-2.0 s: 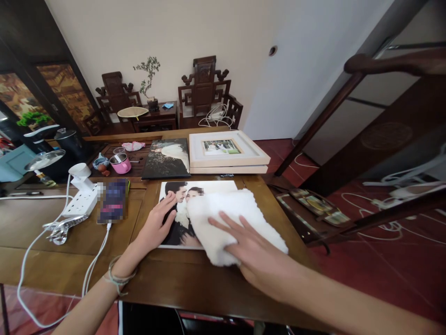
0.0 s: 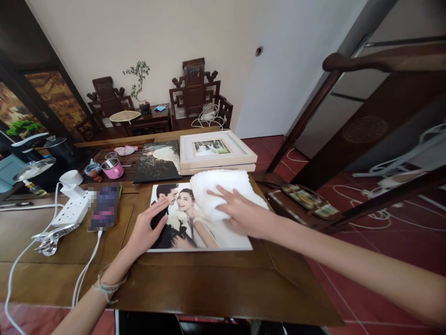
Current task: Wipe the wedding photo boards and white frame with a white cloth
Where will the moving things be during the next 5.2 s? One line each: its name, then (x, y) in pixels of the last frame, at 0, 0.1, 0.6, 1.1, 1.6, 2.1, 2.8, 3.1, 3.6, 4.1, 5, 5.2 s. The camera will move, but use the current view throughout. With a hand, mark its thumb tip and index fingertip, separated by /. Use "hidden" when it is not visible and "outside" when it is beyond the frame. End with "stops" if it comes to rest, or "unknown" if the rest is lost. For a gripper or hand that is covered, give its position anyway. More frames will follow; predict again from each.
white cloth: (227, 194) (233, 213) (227, 209) (228, 223) (222, 204) (223, 229) (208, 190) (215, 252) (202, 190) (215, 249) (217, 248) (220, 213)
right hand: (237, 216)/(214, 214) (244, 240)/(220, 239) (240, 236)/(214, 236) (239, 258)/(219, 259) (229, 229)/(208, 227) (230, 267)/(211, 264) (212, 211)/(194, 207) (215, 296)/(205, 290) (202, 211)/(186, 203) (212, 295)/(199, 288) (216, 297)/(198, 284) (222, 238)/(204, 234)

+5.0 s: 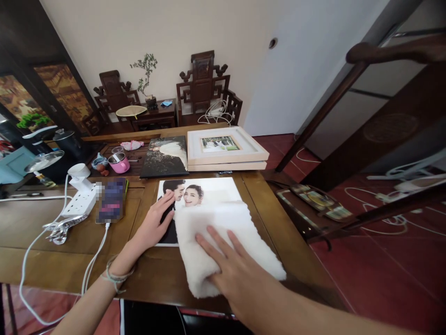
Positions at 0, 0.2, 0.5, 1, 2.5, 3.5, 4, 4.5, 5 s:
white cloth: (226, 245) (229, 210) (206, 197) (235, 233) (238, 207) (234, 196) (240, 244) (219, 187) (228, 259)
right hand: (225, 293)/(205, 280) (231, 235)/(212, 231) (203, 224)/(190, 217) (249, 268)/(223, 267) (251, 236)/(224, 235) (245, 220)/(222, 219) (247, 287)/(230, 286) (221, 205)/(202, 201) (219, 308)/(210, 298)

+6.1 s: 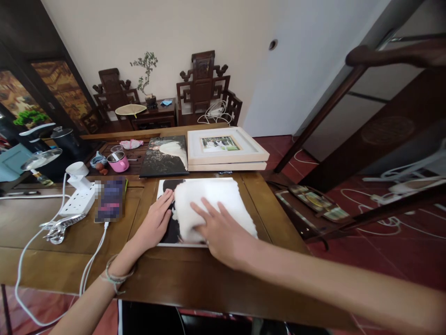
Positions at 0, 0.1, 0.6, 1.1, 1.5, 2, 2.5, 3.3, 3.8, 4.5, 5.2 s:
white cloth: (213, 209) (208, 194) (221, 256) (214, 197) (215, 254) (188, 184) (225, 184) (234, 187) (242, 251) (248, 250) (223, 209)
right hand: (211, 241)/(194, 232) (207, 216)/(189, 207) (207, 300)/(200, 293) (207, 222)/(195, 213) (208, 299)/(201, 288) (191, 200)/(175, 197) (230, 198)/(213, 194) (245, 206)/(222, 202) (256, 297)/(225, 288) (254, 298)/(234, 293) (223, 239)/(207, 234)

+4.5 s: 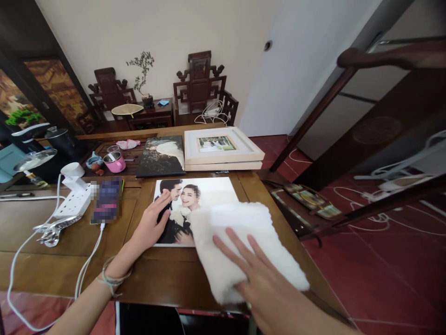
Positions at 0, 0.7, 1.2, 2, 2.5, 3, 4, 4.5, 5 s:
white cloth: (244, 248) (220, 209) (215, 199) (213, 203) (215, 213) (209, 194) (212, 192) (211, 240) (184, 182)
right hand: (250, 296)/(231, 292) (219, 238)/(204, 234) (215, 226)/(199, 222) (211, 230)/(194, 224) (210, 249)/(195, 244) (207, 218)/(191, 211) (206, 215)/(193, 208) (223, 284)/(196, 276) (176, 193)/(168, 196)

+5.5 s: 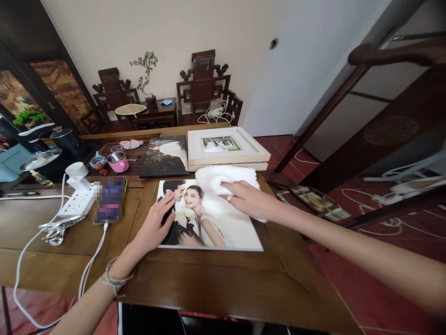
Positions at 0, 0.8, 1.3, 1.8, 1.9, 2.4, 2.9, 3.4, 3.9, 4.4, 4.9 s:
white cloth: (229, 189) (230, 191) (243, 241) (229, 193) (226, 185) (238, 261) (219, 186) (226, 243) (213, 192) (224, 228) (212, 208)
right hand: (228, 194)/(216, 196) (233, 211)/(222, 211) (247, 284)/(234, 286) (234, 216)/(221, 217) (233, 206)/(221, 207) (245, 310)/(232, 309) (216, 207)/(201, 202) (231, 287)/(207, 277) (210, 215)/(195, 209) (229, 268)/(206, 261) (207, 238)/(191, 231)

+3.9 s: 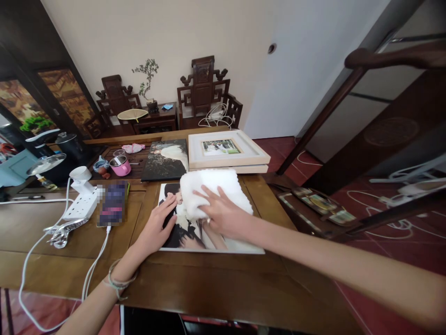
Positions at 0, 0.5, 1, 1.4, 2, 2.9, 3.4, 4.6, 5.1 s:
white cloth: (214, 195) (225, 230) (213, 210) (230, 234) (198, 233) (182, 184) (242, 210) (249, 262) (231, 188)
left hand: (177, 216)/(182, 200) (177, 216)/(182, 200) (177, 215)/(182, 199) (177, 215)/(181, 200) (163, 211)/(167, 188) (179, 215)/(187, 207) (177, 214)/(184, 203) (177, 214)/(181, 199) (176, 214)/(180, 199)
right hand: (211, 218)/(197, 211) (231, 271)/(208, 264) (209, 240)/(193, 233) (236, 274)/(215, 267) (199, 279)/(182, 267) (177, 198)/(167, 201) (248, 238)/(233, 238) (267, 319)/(242, 317) (229, 205)/(217, 201)

